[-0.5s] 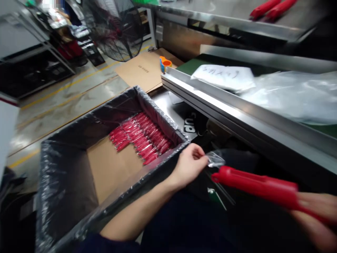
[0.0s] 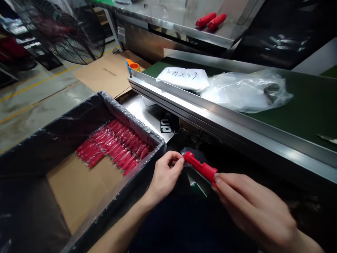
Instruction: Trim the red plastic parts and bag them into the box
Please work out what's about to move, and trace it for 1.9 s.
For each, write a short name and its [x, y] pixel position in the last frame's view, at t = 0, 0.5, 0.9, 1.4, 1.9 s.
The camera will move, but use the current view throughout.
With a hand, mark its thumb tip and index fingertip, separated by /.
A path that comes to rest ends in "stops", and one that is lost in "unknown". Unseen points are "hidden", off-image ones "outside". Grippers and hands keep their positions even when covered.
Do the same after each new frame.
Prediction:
red plastic handle part: [203, 169] [216, 164] [211, 174] [206, 178] [209, 164]
small clear plastic bag: [189, 162] [191, 159] [195, 164] [194, 162] [192, 156]
left hand: [184, 159]/[184, 161] [185, 155]/[185, 158] [190, 156]/[188, 157] [192, 162]/[192, 166] [202, 173]/[206, 175]
right hand: [225, 193]/[213, 183] [234, 191]/[228, 184] [228, 199]/[220, 191] [229, 198]/[215, 191] [224, 186]/[222, 180]

